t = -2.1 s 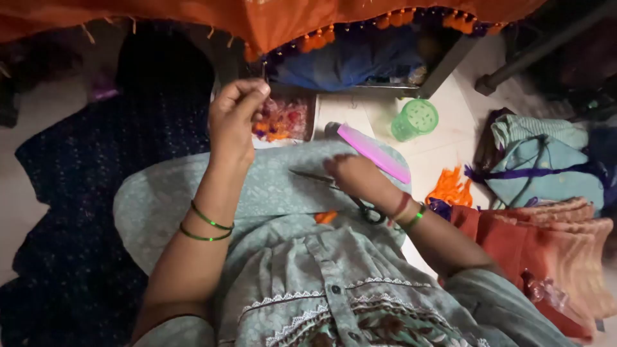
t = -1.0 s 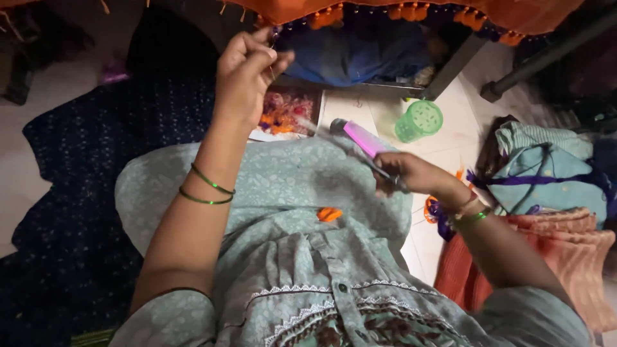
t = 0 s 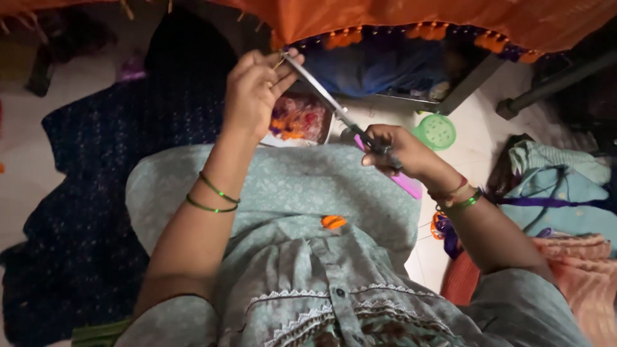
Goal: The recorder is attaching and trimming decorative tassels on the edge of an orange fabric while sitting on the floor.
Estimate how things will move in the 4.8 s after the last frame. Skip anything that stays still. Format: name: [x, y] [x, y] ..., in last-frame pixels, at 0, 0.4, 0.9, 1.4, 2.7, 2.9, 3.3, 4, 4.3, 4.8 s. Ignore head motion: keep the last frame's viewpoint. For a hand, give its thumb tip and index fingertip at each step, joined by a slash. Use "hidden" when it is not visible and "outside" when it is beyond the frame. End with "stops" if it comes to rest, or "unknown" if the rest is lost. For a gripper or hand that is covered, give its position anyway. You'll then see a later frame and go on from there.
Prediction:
black-handled scissors: [349, 123] [347, 151] [353, 171] [351, 177] [357, 176] [357, 176] [357, 176] [357, 176] [350, 175] [342, 180]
pink comb: [393, 172] [393, 172] [393, 172] [393, 172] [418, 104] [412, 101] [387, 137] [389, 147] [373, 153] [373, 153]
orange fabric with tassels: [328, 15] [325, 8] [322, 7] [330, 32] outside outside outside outside outside [363, 11]
left hand: [270, 70]/[264, 69] [291, 47]/[292, 44] [293, 48]/[290, 46] [288, 41]/[289, 41] [245, 102]/[250, 100] [245, 100]/[251, 97] [240, 100]/[247, 97] [241, 94]/[248, 92] [254, 55]/[261, 59] [292, 37]/[296, 40]
right hand: [364, 162]/[372, 153] [369, 180]/[376, 163] [367, 191]/[363, 171] [380, 202]/[369, 186] [406, 130]/[395, 113] [410, 132]/[403, 115] [384, 160]/[377, 147] [393, 174]/[397, 159] [391, 203]/[385, 190] [369, 200]/[361, 187]

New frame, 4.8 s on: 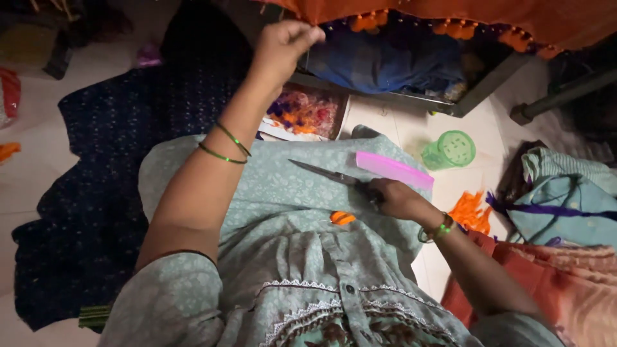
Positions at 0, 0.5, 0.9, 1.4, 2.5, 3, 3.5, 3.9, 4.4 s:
black-handled scissors: [352, 181] [393, 112] [402, 89] [404, 86] [377, 191] stops
pink comb: [394, 172] [394, 172] [394, 172] [394, 172] [394, 172] [424, 108] [412, 116] [395, 154] [379, 182]
orange fabric with tassels: [395, 11] outside stops
left hand: [316, 32]/[320, 35] [305, 67]/[309, 69] [302, 63]/[304, 70] [300, 64]/[299, 68] [275, 86]/[277, 83] [281, 119]/[283, 104] [285, 103]/[289, 102] [286, 115]/[284, 112] [329, 139]/[326, 135]
right hand: [379, 204]/[371, 190] [401, 152]/[423, 127] [417, 129]/[445, 108] [434, 125]/[448, 108] [412, 182]/[402, 171] [393, 133]/[398, 138] [405, 129]/[403, 128] [421, 177]/[411, 161] [338, 164]/[336, 140]

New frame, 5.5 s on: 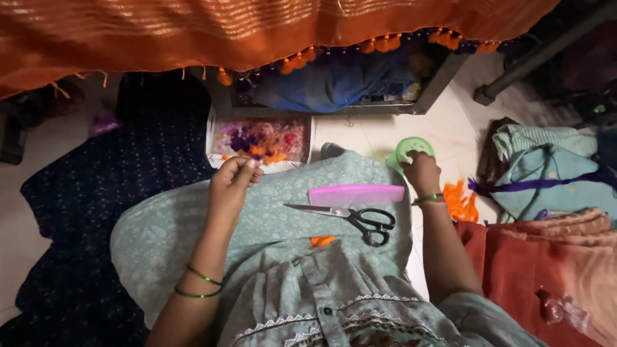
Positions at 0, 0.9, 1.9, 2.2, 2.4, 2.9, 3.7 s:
black-handled scissors: [349, 214] [345, 216] [384, 193] [360, 144] [352, 134] [292, 114] [307, 129]
orange fabric with tassels: [275, 27] [275, 27] [275, 27] [276, 56] [277, 52] [285, 45] [288, 40]
left hand: [251, 162]/[256, 166] [265, 163]/[268, 167] [227, 93]/[208, 65] [238, 77]/[245, 75] [244, 90]/[250, 92] [240, 97]/[249, 99] [250, 118]/[243, 107]
right hand: [399, 165]/[404, 158] [369, 232]/[366, 223] [405, 215]/[392, 202] [379, 175]/[390, 161] [369, 163]/[382, 142] [334, 141]/[344, 109] [346, 143]/[344, 132]

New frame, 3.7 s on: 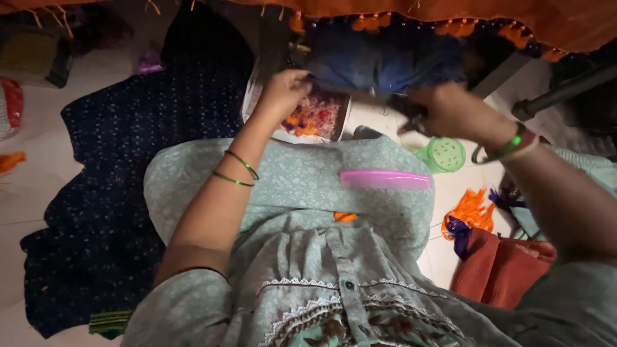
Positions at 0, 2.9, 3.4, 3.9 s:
black-handled scissors: [390, 99] [427, 215] stops
orange fabric with tassels: [376, 8] [370, 34] [377, 23] [385, 10]
right hand: [409, 126]/[408, 115] outside unknown

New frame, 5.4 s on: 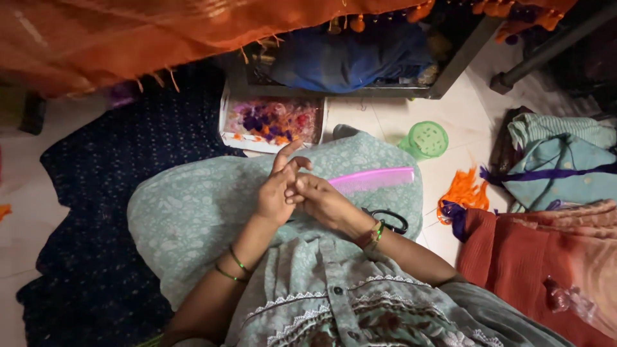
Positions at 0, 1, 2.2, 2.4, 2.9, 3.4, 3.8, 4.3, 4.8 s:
small folded orange thread tassel: [324, 214] [324, 214] [317, 194] [253, 199] [232, 208] stops
orange thread bundle: [465, 190] [465, 190] [462, 173] [497, 170] [403, 176] [335, 165] [391, 147] [429, 150] [447, 154]
looped orange thread bundle: hidden hidden hidden hidden hidden [314, 203] [321, 207] [340, 199] [339, 192]
left hand: [287, 167]/[300, 144] [300, 165]/[293, 169] [303, 197]/[300, 192] [239, 203]/[236, 198] [334, 209]/[336, 179] [321, 182]/[325, 168] [260, 178]/[261, 170] [329, 182]/[331, 178] [337, 168]/[338, 166]
right hand: [303, 179]/[292, 185] [332, 168]/[335, 148] [475, 174]/[476, 172] [544, 155]/[550, 151] [417, 178]/[411, 170] [389, 120]/[389, 117] [442, 106]/[445, 102] [488, 118]/[491, 111] [492, 126]/[494, 123]

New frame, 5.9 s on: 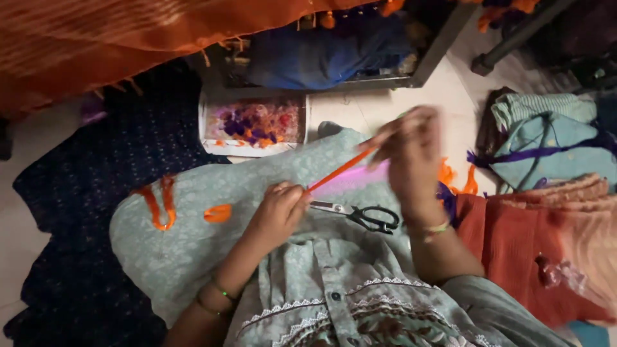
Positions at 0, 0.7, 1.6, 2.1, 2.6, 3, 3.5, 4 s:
pink comb: [357, 176] [357, 176] [441, 167] [376, 165] [424, 141] [347, 213] [320, 259] [320, 259]
orange thread bundle: [340, 170] [335, 204] [396, 155] [375, 169] [361, 167] [340, 178] [297, 200] [391, 125]
left hand: [306, 199]/[300, 204] [345, 174]/[346, 168] [374, 168]/[373, 166] [340, 183]/[341, 187] [324, 179]/[325, 182] [294, 180]/[297, 177] [309, 207]/[308, 190] [288, 144]/[281, 130]
right hand: [409, 122]/[407, 120] [369, 159]/[371, 152] [440, 201]/[439, 190] [420, 190]/[420, 181] [432, 176]/[433, 170] [393, 205]/[382, 187] [306, 202]/[301, 193] [419, 87]/[417, 88]

